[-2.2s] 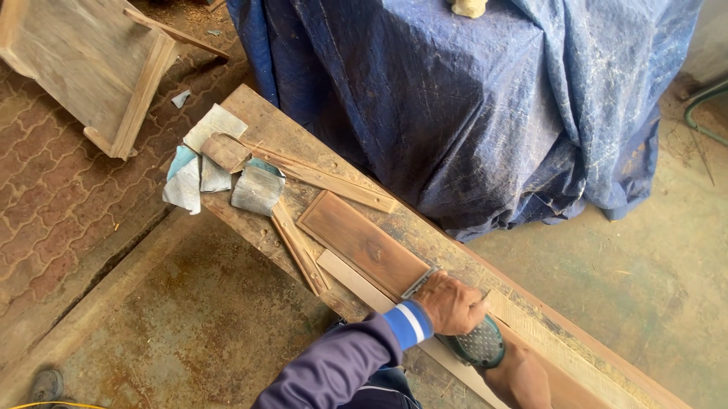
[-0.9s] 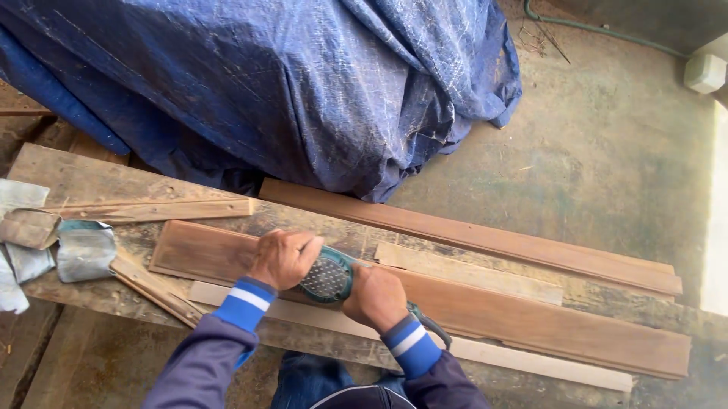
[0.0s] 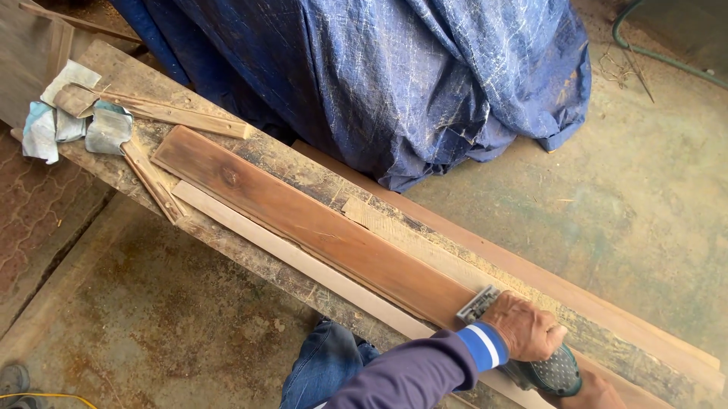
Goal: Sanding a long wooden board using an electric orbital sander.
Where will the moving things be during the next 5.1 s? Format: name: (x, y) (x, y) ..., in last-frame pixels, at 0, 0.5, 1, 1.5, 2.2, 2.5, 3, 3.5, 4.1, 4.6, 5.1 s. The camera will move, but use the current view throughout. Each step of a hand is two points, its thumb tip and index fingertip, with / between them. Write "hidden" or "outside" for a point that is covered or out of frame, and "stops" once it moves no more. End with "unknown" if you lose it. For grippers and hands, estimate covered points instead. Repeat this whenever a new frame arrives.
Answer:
teal electric orbital sander: (538, 360) (475, 302) (355, 241) (396, 272) (381, 283) (331, 257) (380, 279) (555, 367) (578, 365) (465, 293) (475, 302)
left hand: (561, 329)/(543, 330) (483, 263)/(468, 274) (357, 204)/(351, 214) (391, 234)/(382, 249) (378, 246)/(372, 258) (329, 220)/(328, 232) (387, 243)/(377, 249) (576, 339)/(557, 344) (596, 333)/(580, 338) (462, 257)/(451, 272) (474, 264)/(462, 277)
right hand: (543, 392)/(557, 371) (478, 327)/(502, 324) (369, 264)/(385, 255) (402, 297)/(420, 282) (395, 309)/(411, 289) (351, 279)/(362, 262) (392, 301)/(405, 285) (560, 398)/(580, 389) (584, 393)/(601, 377) (477, 319)/(491, 302) (485, 330)/(501, 315)

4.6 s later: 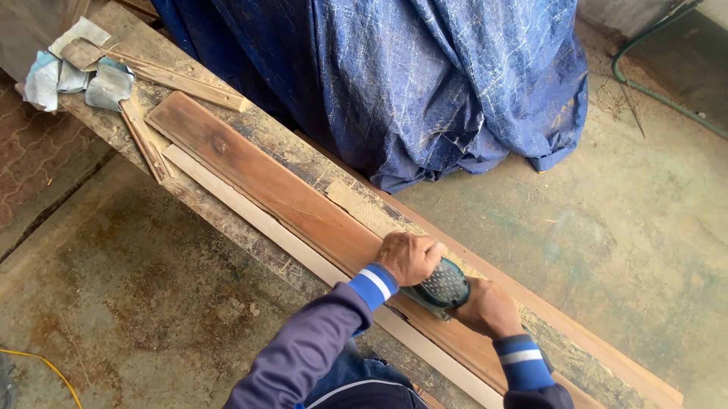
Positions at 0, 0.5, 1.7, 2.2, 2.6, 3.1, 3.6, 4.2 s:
teal electric orbital sander: (437, 281) (446, 290) (413, 309) (460, 341) (568, 396) outside (581, 392) outside
left hand: (436, 243)/(425, 258) (447, 251)/(435, 264) (422, 276)/(412, 284) (479, 314)/(463, 317) (591, 365)/(568, 373) outside (605, 362)/(582, 368) outside
right hand: (446, 308)/(463, 295) (454, 320)/(471, 308) (432, 339)/(435, 319) (474, 376)/(476, 352) outside/(579, 406) outside outside/(589, 399) outside

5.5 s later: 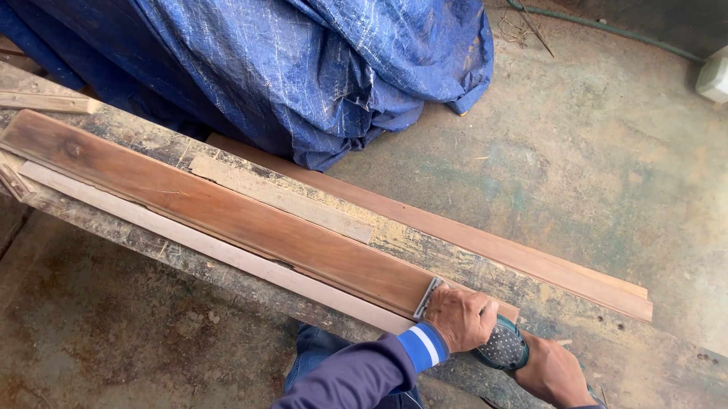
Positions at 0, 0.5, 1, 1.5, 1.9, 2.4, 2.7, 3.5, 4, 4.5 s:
teal electric orbital sander: (491, 339) (422, 304) (328, 270) (396, 296) (368, 287) (311, 267) (381, 295) (327, 279) (358, 281) (428, 287)
left hand: (492, 304)/(480, 316) (421, 268)/(412, 279) (325, 235)/(319, 244) (390, 259)/(383, 271) (360, 251)/(354, 260) (299, 232)/(297, 242) (371, 261)/(365, 271) (316, 244)/(313, 258) (350, 247)/(343, 257) (425, 253)/(415, 266)
right hand: (502, 363)/(511, 342) (440, 328)/(449, 306) (357, 292)/(362, 276) (413, 319)/(425, 293) (387, 311)/(404, 299) (333, 288)/(346, 271) (401, 320)/(414, 303) (350, 301)/(362, 281) (376, 305)/(392, 291) (442, 315)/(460, 302)

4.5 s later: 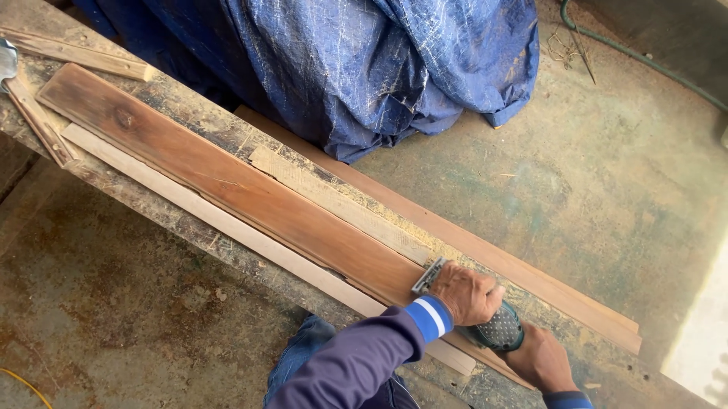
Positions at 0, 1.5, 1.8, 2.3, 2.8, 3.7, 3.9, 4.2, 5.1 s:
teal electric orbital sander: (488, 318) (543, 362) (551, 367) (485, 318) (404, 297) (575, 375) (579, 377) (556, 384) (477, 339)
left hand: (499, 288)/(483, 298) (563, 335)/(545, 340) (569, 338)/(551, 343) (493, 288)/(480, 297) (406, 267)/(397, 277) (598, 349)/(577, 354) (602, 352)/(579, 355) (583, 363)/(575, 365) (488, 310)/(470, 315)
right hand: (495, 346)/(512, 334) (542, 388)/(557, 374) (550, 391)/(566, 382) (489, 340)/(504, 326) (433, 325)/(428, 304) (572, 399)/(584, 385) (573, 403)/(586, 390) outside/(563, 391) (492, 364)/(494, 343)

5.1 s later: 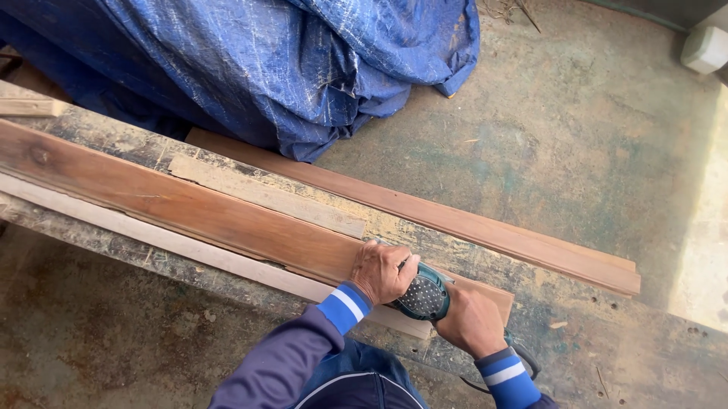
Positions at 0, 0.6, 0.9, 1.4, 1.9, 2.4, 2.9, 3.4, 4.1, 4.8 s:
teal electric orbital sander: (417, 291) (388, 290) (468, 310) (534, 317) (449, 295) (346, 260) (412, 275) (515, 311) (476, 300) (344, 275)
left hand: (416, 258)/(403, 268) (383, 255)/(375, 265) (468, 275)/(455, 289) (542, 287)/(527, 294) (443, 261)/(434, 272) (336, 224)/(333, 236) (417, 237)/(405, 246) (534, 278)/(519, 281) (493, 267)/(479, 271) (354, 241)/(350, 245)
right hand: (440, 313)/(441, 293) (414, 312)/(417, 291) (477, 333)/(490, 314) (547, 347)/(558, 325) (464, 319)/(476, 298) (364, 279)/(376, 261) (417, 304)/(438, 292) (511, 341)/(532, 332) (473, 329)/(495, 318) (344, 303)/(368, 296)

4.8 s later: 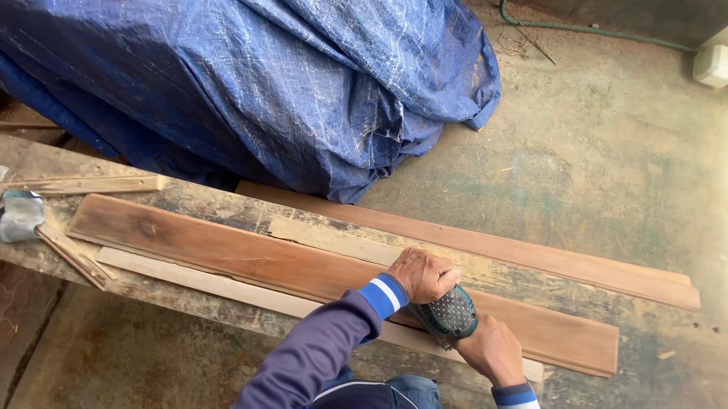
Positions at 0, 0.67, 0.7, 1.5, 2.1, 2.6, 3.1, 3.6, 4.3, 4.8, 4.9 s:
teal electric orbital sander: (445, 307) (315, 289) (319, 290) (447, 334) (372, 291) (360, 306) (391, 313) (286, 279) (388, 295) (550, 321) (577, 325)
left hand: (458, 273)/(447, 277) (324, 257)/(314, 263) (326, 258)/(316, 264) (464, 304)/(453, 304) (381, 258)/(369, 263) (357, 272)/(349, 284) (385, 282)/(374, 291) (275, 245)/(274, 256) (385, 262)/(373, 271) (561, 288)/(540, 296) (588, 292)/(568, 302)
right hand: (447, 334)/(465, 326) (339, 320)/(344, 308) (341, 322)/(347, 309) (442, 359)/(463, 354) (373, 315)/(392, 303) (383, 332)/(390, 310) (415, 336)/(422, 319) (317, 296)/(319, 277) (410, 315)/(415, 298) (554, 346)/(563, 327) (580, 350)/(592, 337)

